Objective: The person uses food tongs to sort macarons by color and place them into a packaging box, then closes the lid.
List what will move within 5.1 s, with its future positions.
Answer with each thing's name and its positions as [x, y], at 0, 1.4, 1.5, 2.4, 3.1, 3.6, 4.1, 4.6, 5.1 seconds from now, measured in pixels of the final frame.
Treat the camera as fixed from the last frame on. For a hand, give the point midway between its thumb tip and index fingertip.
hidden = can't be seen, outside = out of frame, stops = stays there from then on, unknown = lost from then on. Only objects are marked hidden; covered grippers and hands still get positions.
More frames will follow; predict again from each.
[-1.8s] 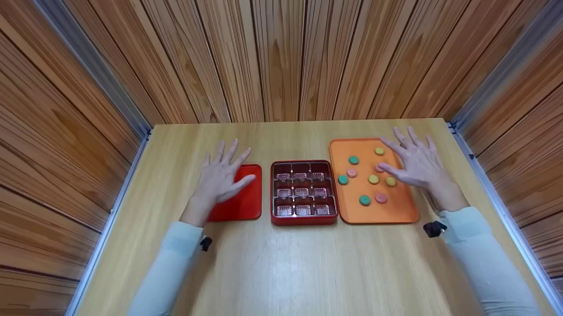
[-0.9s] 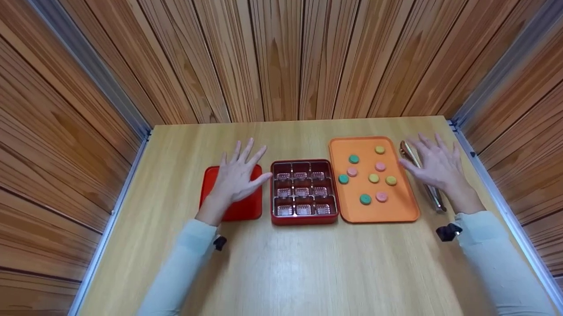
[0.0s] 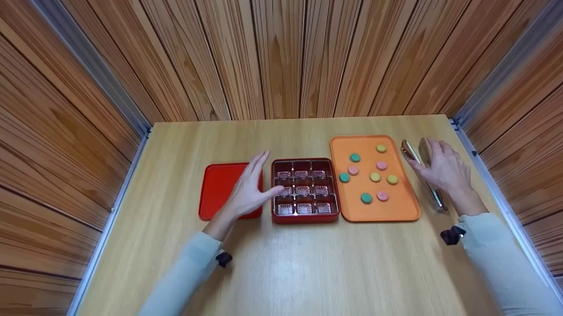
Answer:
metal food tongs: [425, 174] [425, 174] [425, 174] [424, 172] [427, 170] [430, 171] [436, 164] [433, 162] [424, 159]
left hand: [280, 169] [285, 194] stops
right hand: [421, 149] [424, 162] [425, 164] [429, 168] [431, 162] [434, 163] [441, 164] [438, 161] [426, 157]

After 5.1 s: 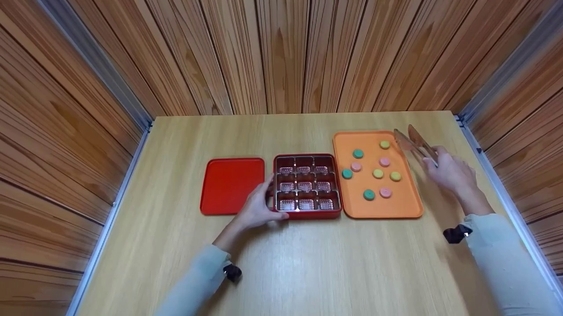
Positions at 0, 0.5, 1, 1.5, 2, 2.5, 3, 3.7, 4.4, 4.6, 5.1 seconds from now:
metal food tongs: [428, 156] [419, 156] [406, 155] [394, 156] [387, 159] [386, 160] [387, 160] [388, 159] [388, 154] [385, 153] [370, 151]
right hand: [431, 154] [421, 155] [409, 158] [397, 158] [391, 161] [392, 162] [391, 163] [392, 165] [391, 157] [388, 157] [375, 155]

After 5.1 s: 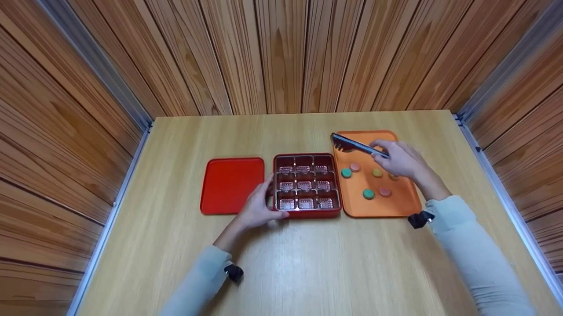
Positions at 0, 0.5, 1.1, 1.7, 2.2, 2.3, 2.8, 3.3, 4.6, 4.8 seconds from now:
metal food tongs: [369, 150] [353, 151] [335, 152] [321, 154] [317, 159] [315, 159] [314, 163] [314, 161] [332, 156] [341, 156]
right hand: [374, 154] [360, 154] [341, 155] [327, 156] [322, 161] [321, 161] [319, 164] [318, 164] [337, 157] [345, 157]

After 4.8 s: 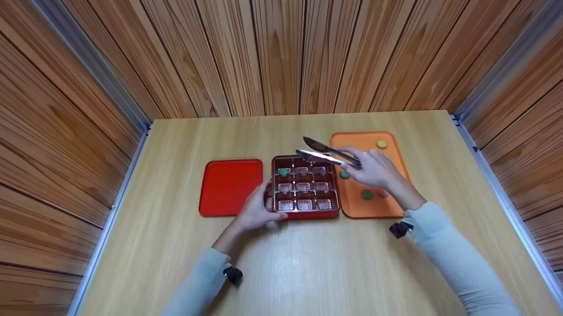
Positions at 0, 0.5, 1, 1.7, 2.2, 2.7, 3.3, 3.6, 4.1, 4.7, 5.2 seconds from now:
metal food tongs: [339, 157] [356, 160] [373, 162] [374, 170] [373, 175] [373, 173] [373, 172] [375, 170] [376, 163] [370, 159] [358, 157]
green macaron: [344, 175] [344, 175] [344, 175] [344, 175] [344, 175] [345, 172] [345, 170] [347, 167] [348, 158] [341, 153] [328, 152]
right hand: [343, 158] [362, 163] [380, 166] [381, 173] [379, 178] [380, 176] [378, 175] [381, 173] [383, 167] [377, 161] [365, 159]

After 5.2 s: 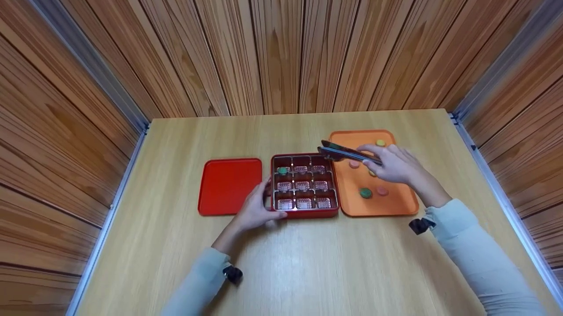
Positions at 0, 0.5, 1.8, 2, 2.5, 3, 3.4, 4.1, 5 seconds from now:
metal food tongs: [357, 155] [338, 155] [327, 163] [327, 163] [327, 163] [329, 162] [337, 162] [364, 163] [390, 177]
green macaron: [327, 151] [309, 153] [299, 163] [299, 164] [300, 170] stops
right hand: [364, 158] [344, 157] [333, 164] [332, 164] [332, 165] [334, 163] [342, 163] [369, 166] [395, 181]

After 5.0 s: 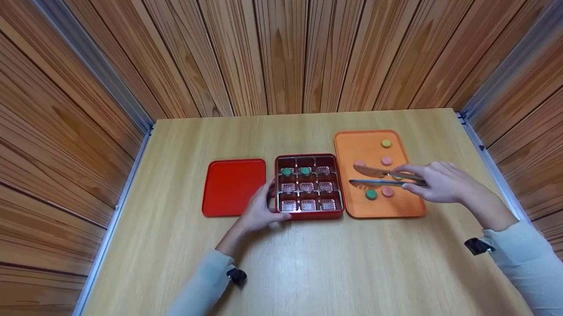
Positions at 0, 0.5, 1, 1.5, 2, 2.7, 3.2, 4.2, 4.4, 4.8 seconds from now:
metal food tongs: [396, 178] [401, 186] [403, 187] [405, 188] [405, 185] [393, 162] [370, 150] [356, 158] stops
green macaron: [371, 194] [371, 194] [371, 194] [372, 191] [372, 186] [358, 162] [336, 150] [325, 160] stops
right hand: [401, 183] [406, 189] [408, 189] [409, 191] [410, 188] [400, 166] [375, 155] [359, 162] stops

